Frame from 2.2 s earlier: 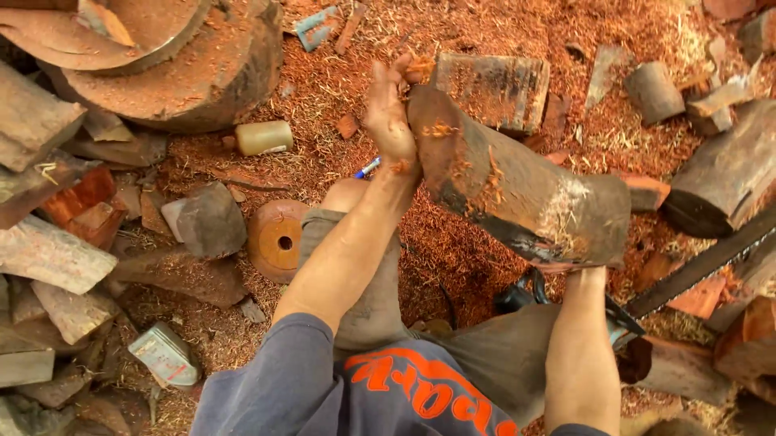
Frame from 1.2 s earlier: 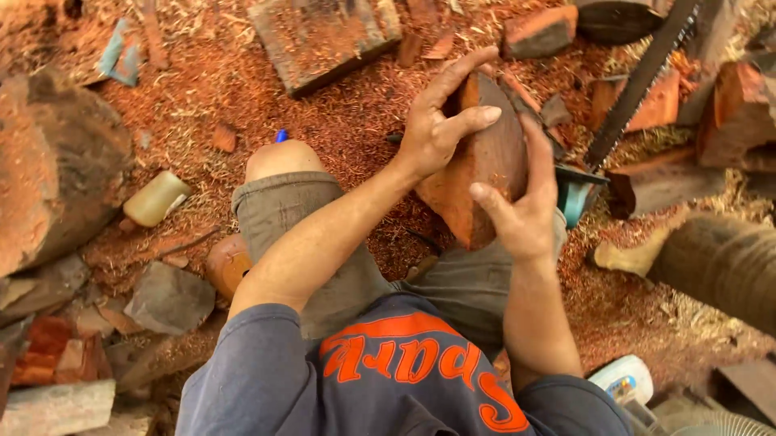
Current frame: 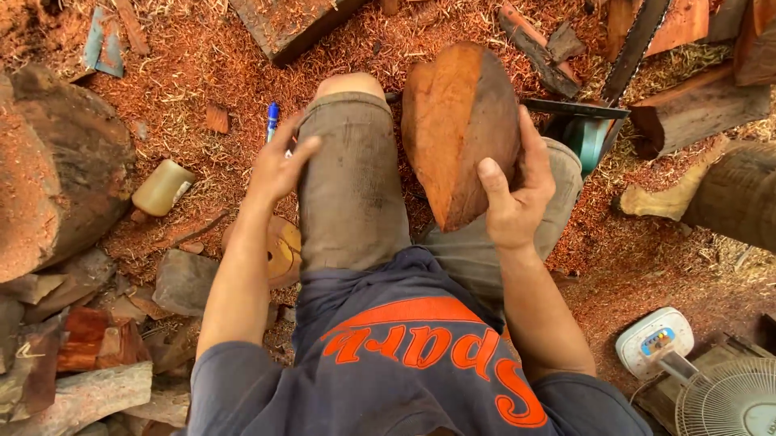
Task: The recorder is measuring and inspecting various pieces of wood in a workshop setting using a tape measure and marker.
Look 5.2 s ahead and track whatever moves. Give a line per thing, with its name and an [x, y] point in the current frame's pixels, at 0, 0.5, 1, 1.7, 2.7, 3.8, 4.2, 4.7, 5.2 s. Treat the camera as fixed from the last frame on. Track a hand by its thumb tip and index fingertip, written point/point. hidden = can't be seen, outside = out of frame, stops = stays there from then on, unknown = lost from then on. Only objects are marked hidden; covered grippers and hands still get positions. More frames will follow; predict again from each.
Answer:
reddish cut log with bark: [461, 133] [460, 145] [464, 146] [460, 147] [473, 143] [472, 146] [448, 158] [446, 149] [427, 170]
orange and black tape measure: hidden hidden hidden hidden hidden [299, 166] [283, 169] [402, 256] [304, 236]
left hand: [325, 145]/[305, 118] [444, 140]/[424, 139] [455, 173]/[437, 140] [446, 241]/[433, 191] [460, 183]/[447, 143] [311, 175]/[293, 150] [285, 154]/[290, 146] [408, 267]/[429, 181] [333, 196]/[319, 201]
right hand: [488, 160]/[524, 114] [474, 168]/[487, 133] [483, 169]/[497, 134] [496, 168]/[508, 131] [500, 169]/[512, 137] [526, 168]/[535, 138] [478, 190]/[492, 153] [412, 253]/[427, 230] [457, 202]/[461, 176]

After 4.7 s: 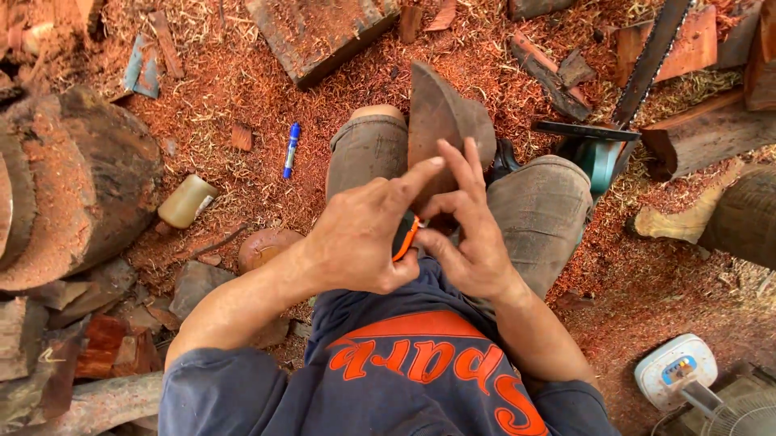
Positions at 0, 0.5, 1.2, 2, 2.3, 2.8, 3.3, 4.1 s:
reddish cut log with bark: [446, 125] [428, 148] [422, 148] [448, 142] [448, 142] [448, 142] [448, 142] [478, 168]
orange and black tape measure: [404, 236] [307, 219] [303, 212] [292, 196] [293, 212] [305, 225] [293, 197] [317, 214]
left hand: [411, 248]/[429, 157] [336, 179]/[322, 185] [334, 168]/[331, 171] [320, 158]/[309, 164] [321, 180]/[313, 179] [332, 193]/[322, 189] [319, 160]/[309, 157] [334, 186]/[339, 189]
right hand: [415, 235]/[430, 211] [461, 182]/[465, 156] [470, 176]/[475, 164] [535, 131]/[552, 109] [560, 119]/[592, 98] [536, 126]/[558, 103] [534, 127]/[554, 106] [463, 238]/[536, 168]

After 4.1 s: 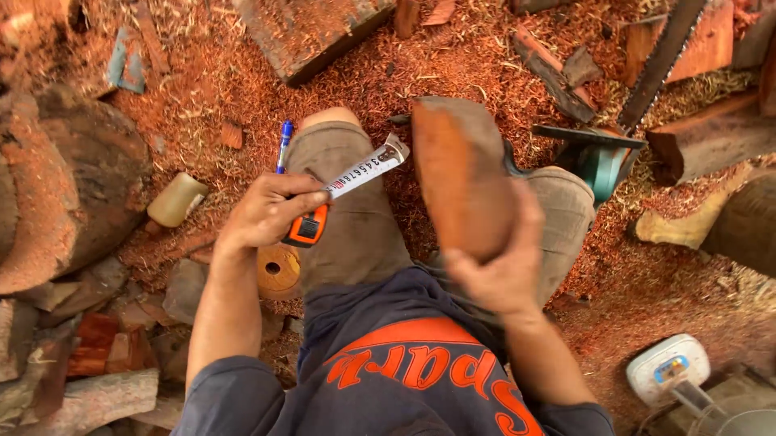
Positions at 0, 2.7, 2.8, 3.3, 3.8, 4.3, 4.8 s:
reddish cut log with bark: [463, 179] [527, 140] [528, 138] [490, 170] [504, 180] [447, 199] [430, 203]
orange and black tape measure: [307, 225] [458, 185] [417, 165] hidden hidden hidden hidden
left hand: [323, 198]/[328, 200] [439, 141]/[433, 132] [406, 122]/[384, 110] [393, 160]/[404, 179] [420, 141]/[410, 160] [399, 154]/[414, 166] [391, 154]/[369, 168]
right hand: [450, 249]/[520, 180] [502, 96]/[532, 74] [504, 121]/[538, 85] [480, 175]/[488, 143] [649, 223]/[661, 194] [475, 260]/[502, 230] [494, 296]/[503, 272]

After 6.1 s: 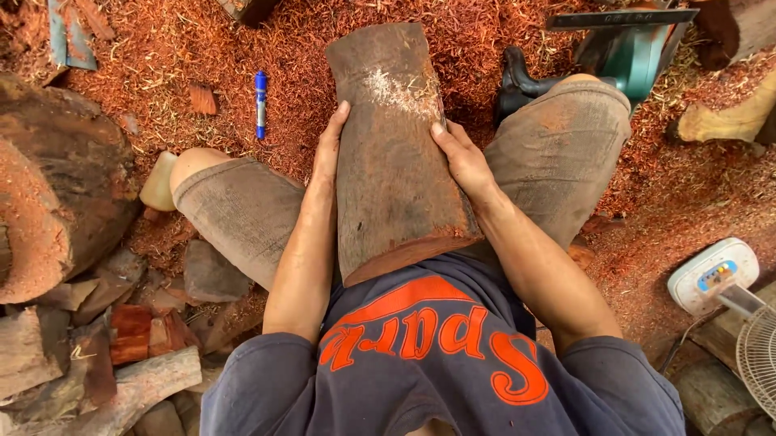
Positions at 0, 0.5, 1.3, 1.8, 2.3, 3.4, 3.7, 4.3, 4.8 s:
reddish cut log with bark: [395, 151] [388, 126] [353, 86] [379, 104] [451, 106] [454, 106] [435, 135] [424, 164] [424, 155]
left hand: [343, 107]/[355, 105] [330, 99]/[338, 60] [286, 104]/[329, 66] [298, 98]/[292, 32] [384, 99]/[387, 54] [380, 238]/[350, 143] [359, 176]/[380, 170] [366, 185]/[410, 170] [366, 173]/[410, 161]
right hand: [435, 126]/[436, 120] [434, 131]/[441, 90] [460, 194]/[419, 99] [434, 147]/[448, 104] [523, 133]/[504, 81] [518, 137]/[522, 91] [501, 185]/[502, 128] [561, 180]/[516, 140] [495, 138]/[460, 133]

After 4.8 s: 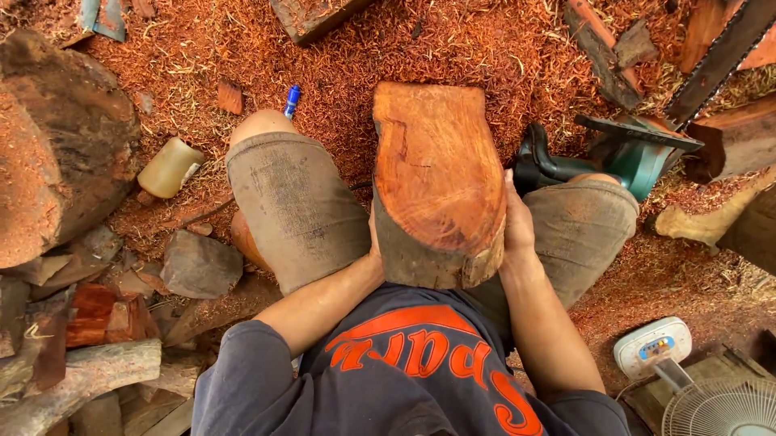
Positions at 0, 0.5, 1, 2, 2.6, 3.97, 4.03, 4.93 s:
reddish cut log with bark: [438, 182] [402, 176] [414, 181] [408, 187] [418, 195] [506, 81] [506, 79] [512, 93]
left hand: [377, 192]/[420, 186] [384, 180]/[429, 180] [361, 170]/[410, 165] [352, 188]/[411, 179] [357, 187]/[402, 173] [429, 87]/[436, 31] [435, 70]/[438, 23] unknown
right hand: [510, 174]/[476, 166] [476, 170]/[458, 153] [490, 171]/[465, 157] [456, 187]/[451, 166] [483, 177]/[453, 175] [558, 116]/[569, 89] [563, 111]/[573, 87] [575, 99]/[575, 79]

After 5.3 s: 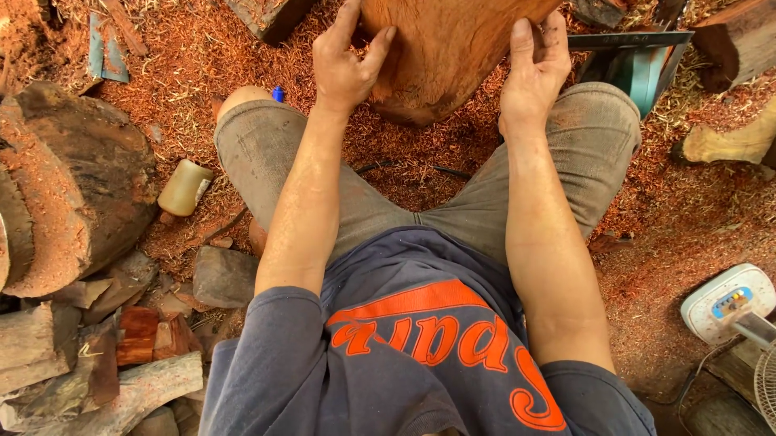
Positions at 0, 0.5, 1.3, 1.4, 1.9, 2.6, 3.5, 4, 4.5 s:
reddish cut log with bark: [446, 51] [436, 56] [435, 58] [435, 59] [433, 62] [429, 61] [428, 61] [428, 60] [430, 19]
left hand: [387, 26]/outside [384, 24]/[381, 12] [381, 40]/[371, 8] [383, 43]/[373, 10] [390, 58]/[374, 23] [390, 63]/[375, 22] [384, 63]/[370, 29] [383, 64]/[368, 30] unknown
right hand: [522, 28]/[527, 2] [510, 3]/outside [509, 2]/outside [511, 2]/outside [502, 2]/[507, 2] [494, 10]/outside [505, 8]/[501, 12] [496, 22]/[501, 5] [489, 18]/outside

